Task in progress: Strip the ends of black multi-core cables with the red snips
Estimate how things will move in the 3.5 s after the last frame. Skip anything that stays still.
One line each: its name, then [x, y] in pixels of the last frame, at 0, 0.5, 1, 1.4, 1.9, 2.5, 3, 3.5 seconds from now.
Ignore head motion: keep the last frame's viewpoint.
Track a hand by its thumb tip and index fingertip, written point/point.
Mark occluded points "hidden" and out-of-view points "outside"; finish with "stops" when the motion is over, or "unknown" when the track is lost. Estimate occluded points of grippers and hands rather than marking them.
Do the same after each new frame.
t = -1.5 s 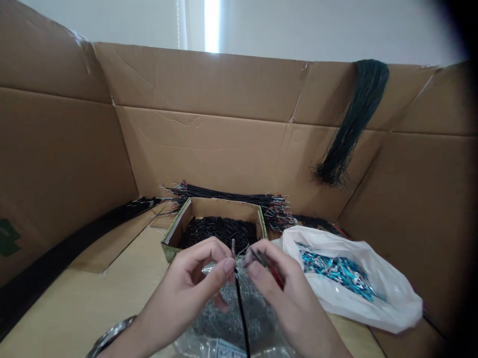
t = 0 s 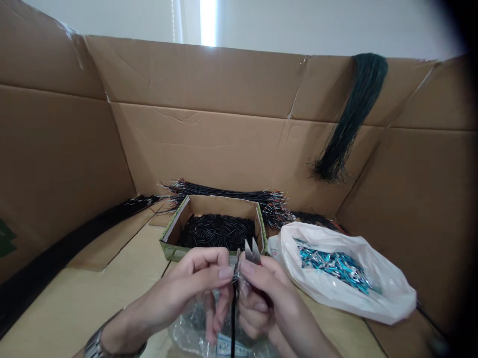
red snips: [254, 259] [263, 254] [263, 252] [265, 253] [265, 257] [280, 257] [270, 259] [267, 262]
black multi-core cable: [234, 303] [242, 312] [242, 314] [240, 307] [242, 326] [251, 309] [241, 327] [244, 337]
left hand: [234, 269]/[222, 291] [237, 266]/[228, 290] [241, 270]/[232, 292] [228, 262]/[230, 287] [240, 286]/[227, 301] [224, 266]/[207, 285] [240, 277]/[230, 308] [237, 298]/[224, 315]
right hand: [241, 259]/[248, 284] [242, 253]/[252, 268] [244, 248]/[251, 265] [245, 250]/[252, 271] [248, 258]/[258, 279] [258, 255]/[266, 271] [246, 253]/[253, 276] [245, 267]/[257, 290]

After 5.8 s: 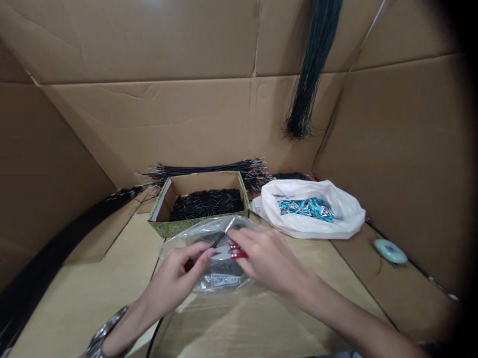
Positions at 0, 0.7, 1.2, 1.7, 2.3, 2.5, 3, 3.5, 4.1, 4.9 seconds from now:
red snips: [233, 252] [250, 240] [245, 240] [241, 244] [244, 247] [244, 247] [244, 241] [245, 240] [246, 240] [251, 240]
black multi-core cable: [216, 243] [221, 237] [224, 242] [226, 248] [226, 247] [226, 247] [226, 246] [225, 244] [224, 240] [225, 238]
left hand: [212, 254]/[215, 262] [225, 241]/[222, 251] [228, 247]/[220, 266] [229, 254]/[216, 273] [228, 251]/[215, 270] [228, 252]/[217, 269] [227, 251]/[215, 270] [227, 250]/[220, 265] [225, 247]/[220, 263] [223, 243]/[222, 258]
right hand: [238, 247]/[231, 247] [247, 246]/[242, 241] [241, 246]/[243, 252] [235, 249]/[239, 250] [238, 253]/[247, 257] [239, 253]/[240, 253] [237, 247]/[242, 257] [236, 246]/[239, 254] [243, 244]/[245, 250] unknown

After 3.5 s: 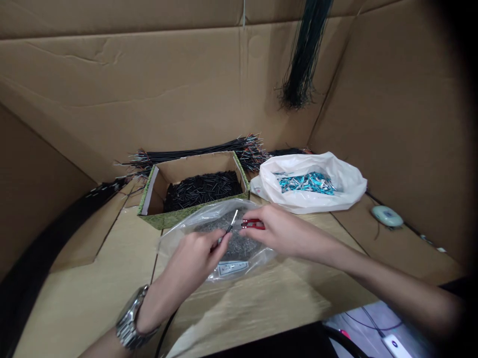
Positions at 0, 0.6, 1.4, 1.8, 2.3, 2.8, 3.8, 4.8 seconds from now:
red snips: [249, 224] [249, 223] [255, 224] [258, 224] [237, 233] [249, 225] stops
black multi-core cable: [226, 231] [225, 227] [226, 224] [222, 221] stops
left hand: [229, 237]/[224, 252] [227, 234]/[223, 250] [225, 231]/[225, 245] [221, 228]/[225, 240] [223, 226]/[223, 244] [224, 223]/[226, 243] [224, 221]/[227, 245] [225, 223]/[223, 247]

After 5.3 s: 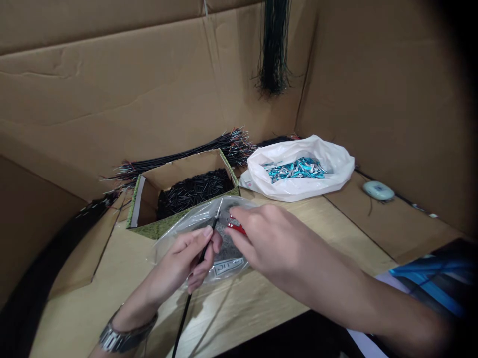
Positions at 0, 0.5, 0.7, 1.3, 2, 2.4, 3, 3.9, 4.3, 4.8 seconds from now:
red snips: [235, 225] [244, 225] [243, 224] [240, 225] [231, 227] [233, 176] [230, 174] [233, 169] [231, 186] [238, 189]
black multi-core cable: [212, 227] [212, 223] [214, 226] [214, 222] [218, 230] [196, 225] [186, 221] [175, 200] [176, 197] [173, 214]
left hand: [214, 228]/[214, 253] [217, 230]/[214, 248] [220, 234]/[217, 250] [215, 231]/[222, 233] [224, 236]/[218, 254] [198, 227]/[211, 232] [193, 228]/[203, 222] [166, 194]/[187, 216] [166, 194]/[184, 217] [180, 213]/[189, 225]
right hand: [248, 235]/[239, 245] [244, 230]/[243, 237] [245, 231]/[245, 240] [244, 231]/[243, 238] [242, 240]/[235, 246] [226, 186]/[232, 194] [195, 183]/[218, 200] [195, 177]/[212, 199] [199, 186]/[205, 205] [230, 202]/[206, 174]

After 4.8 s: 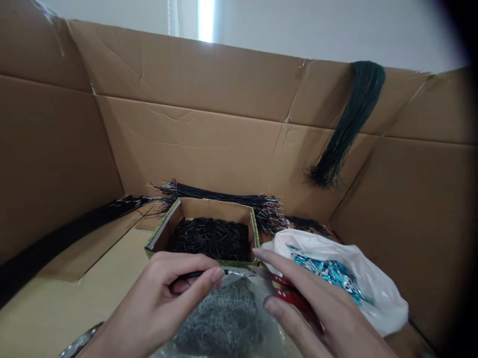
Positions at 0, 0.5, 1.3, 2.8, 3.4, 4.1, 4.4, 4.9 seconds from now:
red snips: [285, 291] [282, 306] [283, 306] [265, 307] [247, 295] [241, 282] [273, 279] [308, 348]
black multi-core cable: [209, 272] [216, 276] [218, 277] [214, 280] [208, 275] [212, 277] [216, 279] [240, 312]
left hand: [217, 277]/[218, 295] [222, 281]/[218, 303] [222, 281]/[222, 299] [226, 281]/[220, 306] [221, 274]/[208, 303] [224, 278]/[219, 299] [230, 280]/[224, 301] [239, 303]/[233, 351]
right hand: [270, 299]/[258, 254] [273, 303]/[253, 271] [271, 301]/[254, 280] [261, 298]/[248, 275] [248, 292]/[241, 267] [252, 291]/[241, 277] [265, 276]/[259, 261] [264, 324]/[248, 320]

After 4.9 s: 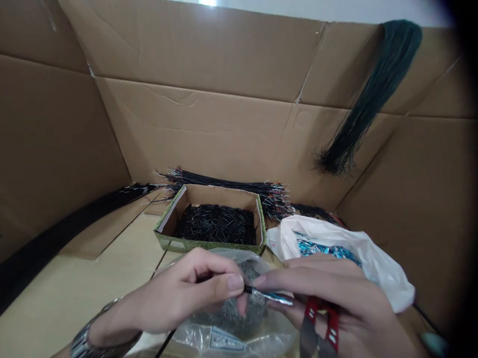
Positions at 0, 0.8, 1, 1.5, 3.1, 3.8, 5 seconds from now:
red snips: [320, 323] [301, 333] [296, 318] [283, 268] [288, 267] [317, 256] [289, 272]
black multi-core cable: [249, 289] [242, 298] [242, 292] [237, 251] [250, 294] [237, 285] [231, 262]
left hand: [248, 281]/[242, 323] [245, 289]/[237, 337] [245, 280]/[237, 331] [234, 253]/[240, 271] [241, 299]/[249, 306] [226, 297]/[235, 287] [230, 256]/[241, 285]
right hand: [273, 300]/[257, 296] [261, 302]/[242, 305] [252, 301]/[247, 294] [247, 255]/[249, 262] [252, 286]/[254, 293] [292, 254]/[288, 257] [239, 255]/[244, 267]

